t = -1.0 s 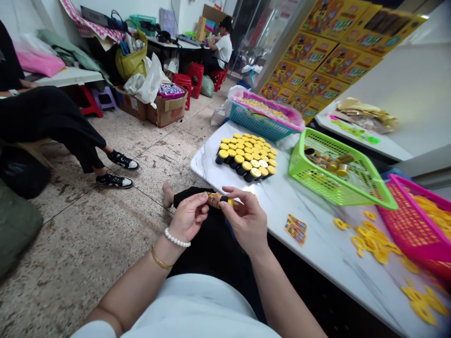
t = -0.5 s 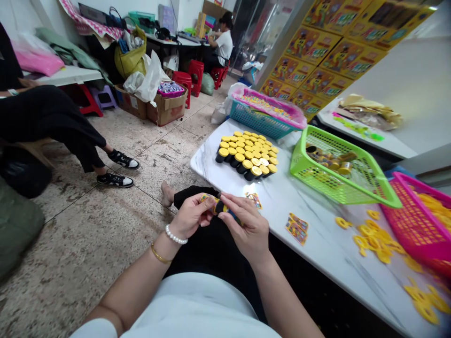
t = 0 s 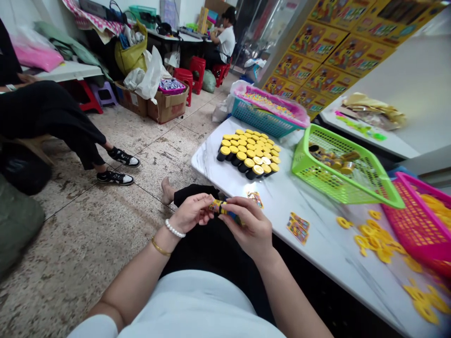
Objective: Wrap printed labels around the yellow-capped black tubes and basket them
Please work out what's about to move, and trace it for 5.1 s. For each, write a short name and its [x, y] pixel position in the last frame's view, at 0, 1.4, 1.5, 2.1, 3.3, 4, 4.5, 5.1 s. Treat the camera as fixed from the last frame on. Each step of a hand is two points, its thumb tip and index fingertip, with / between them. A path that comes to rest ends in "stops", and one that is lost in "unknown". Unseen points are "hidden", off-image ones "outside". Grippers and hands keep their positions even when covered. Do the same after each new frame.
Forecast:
yellow-capped black tube: [220, 207] [243, 213] [254, 216] [250, 235] hidden hidden hidden hidden
colorful printed label: [216, 205] [241, 211] [252, 215] [247, 232] hidden hidden hidden hidden
colorful printed label: [255, 198] [255, 198] [255, 198] [255, 198] [251, 197] [254, 197] [234, 213] [237, 216]
left hand: [216, 195]/[216, 203] [247, 196]/[233, 204] [264, 206]/[248, 208] [256, 216]/[241, 226] [237, 207]/[233, 212] [233, 204]/[230, 211] [235, 208]/[230, 208] [231, 208]/[231, 213]
right hand: [225, 213]/[223, 207] [247, 222]/[250, 215] [258, 227]/[264, 219] [260, 241]/[255, 219] [251, 193]/[251, 198] [252, 195]/[254, 193] [238, 213]/[242, 214] [243, 211]/[235, 222]

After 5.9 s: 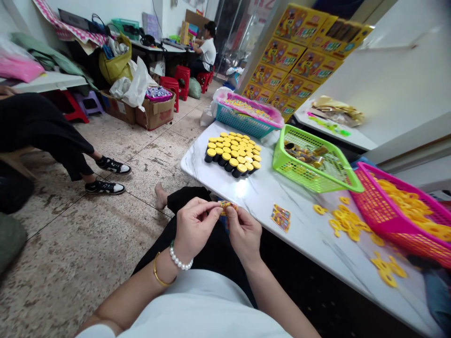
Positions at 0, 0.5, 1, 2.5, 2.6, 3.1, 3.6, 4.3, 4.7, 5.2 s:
colorful printed label: [225, 207] [225, 209] [216, 205] [206, 198] [208, 198] [207, 196] [207, 200] [209, 202] [204, 204] [208, 205]
yellow-capped black tube: hidden hidden hidden [219, 198] [221, 198] [221, 196] [219, 201] [216, 207] [208, 206] [212, 208]
left hand: [221, 207]/[224, 204] [220, 207]/[221, 208] [215, 200]/[210, 208] [203, 194]/[202, 196] [204, 194]/[202, 196] [204, 193]/[202, 195] [206, 195]/[204, 198] [212, 200]/[211, 196] [215, 207]/[211, 203] [216, 209]/[214, 205]
right hand: [228, 208]/[226, 221] [227, 211]/[227, 224] [224, 201]/[223, 211] [219, 205]/[224, 199] [222, 202]/[228, 196] [222, 200]/[226, 192] unknown

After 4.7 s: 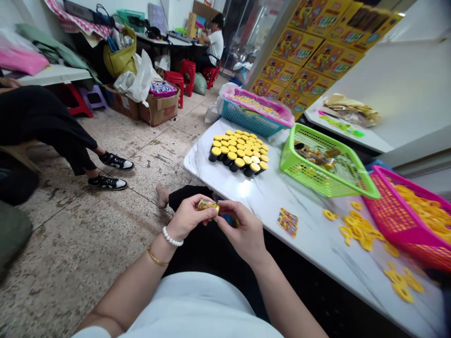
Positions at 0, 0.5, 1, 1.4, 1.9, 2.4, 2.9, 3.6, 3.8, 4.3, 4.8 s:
colorful printed label: [207, 206] [211, 207] [214, 212] [223, 218] hidden hidden hidden hidden hidden hidden hidden
yellow-capped black tube: [211, 207] [215, 210] [216, 215] [225, 221] hidden hidden hidden hidden hidden hidden hidden
colorful printed label: hidden hidden hidden hidden hidden [289, 216] [223, 212] [229, 218] [227, 217] [218, 211] [208, 197]
left hand: [219, 210]/[214, 204] [219, 211]/[217, 207] [217, 202]/[218, 213] [222, 205]/[223, 215] [218, 201]/[221, 207] [235, 218]/[230, 222] [227, 209]/[221, 216] [221, 210]/[224, 217] [222, 210]/[224, 214] [220, 206]/[216, 209] [208, 197]/[204, 200]
right hand: [219, 216]/[218, 204] [215, 215]/[216, 210] [220, 220]/[223, 215] [228, 222]/[229, 214] [303, 193]/[302, 189] [296, 217]/[296, 223] [229, 215]/[232, 207] [236, 210]/[228, 229] [233, 212]/[228, 231] [231, 190]/[225, 201] [233, 174]/[233, 172]

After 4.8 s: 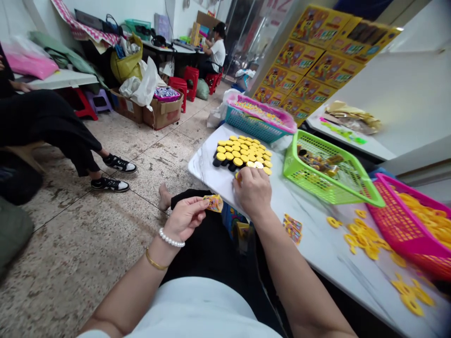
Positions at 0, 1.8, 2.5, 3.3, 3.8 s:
colorful printed label: [214, 202] [216, 206] [225, 212] [222, 217] [219, 216]
yellow-capped black tube: [239, 177] [229, 210] [236, 216] [226, 220] [223, 220]
left hand: [213, 202]/[209, 204] [214, 200]/[215, 206] [219, 205]/[220, 201] [225, 214]/[222, 213] [223, 211]/[222, 217]
right hand: [237, 180]/[238, 178] [224, 212]/[233, 208] [230, 220]/[240, 212] [231, 227]/[231, 217] [226, 229]/[228, 221]

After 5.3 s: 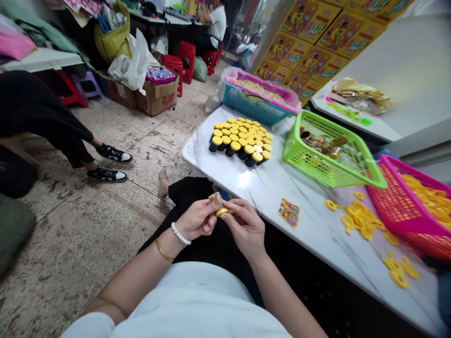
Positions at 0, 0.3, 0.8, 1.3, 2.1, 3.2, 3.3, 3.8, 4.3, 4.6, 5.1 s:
colorful printed label: [216, 202] [216, 207] [216, 210] [215, 202] [207, 202] hidden hidden hidden hidden hidden hidden
colorful printed label: hidden hidden hidden hidden hidden hidden hidden [298, 204] [221, 204] [217, 201] [218, 201]
colorful printed label: hidden hidden hidden hidden hidden hidden hidden hidden [218, 216] [237, 220] [256, 182]
left hand: [224, 199]/[219, 211] [222, 200]/[220, 210] [219, 200]/[215, 211] [220, 198]/[215, 206] [216, 193]/[211, 204] [223, 200]/[222, 206] [222, 199]/[220, 205] [235, 210]/[231, 214] [225, 202]/[217, 215] [219, 196]/[212, 210] [218, 198]/[213, 210]
right hand: [224, 213]/[224, 203] [220, 217]/[219, 208] [223, 215]/[222, 212] [218, 210]/[222, 204] [219, 208]/[220, 197] [327, 169]/[324, 162] [302, 200]/[298, 194] [302, 207]/[300, 206] [223, 206]/[224, 214] [240, 199]/[243, 216] [220, 208]/[221, 220]

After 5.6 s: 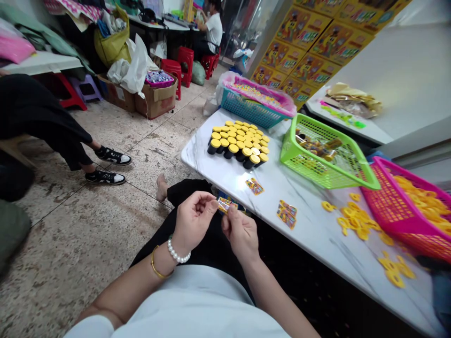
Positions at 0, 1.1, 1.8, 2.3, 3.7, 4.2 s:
colorful printed label: [225, 205] [207, 193] [202, 186] [202, 190] [208, 192] [207, 205]
yellow-capped black tube: hidden hidden [225, 171] [214, 190] [220, 194] [213, 204]
left hand: [217, 201]/[216, 203] [209, 195]/[210, 194] [195, 187]/[193, 186] [199, 186]/[196, 189] [200, 185]/[201, 184] [210, 195]/[215, 198]
right hand: [230, 205]/[226, 231] [232, 153]/[237, 145] [230, 171]/[237, 166] [220, 188]/[222, 184] [221, 201]/[228, 192] [217, 208]/[215, 197]

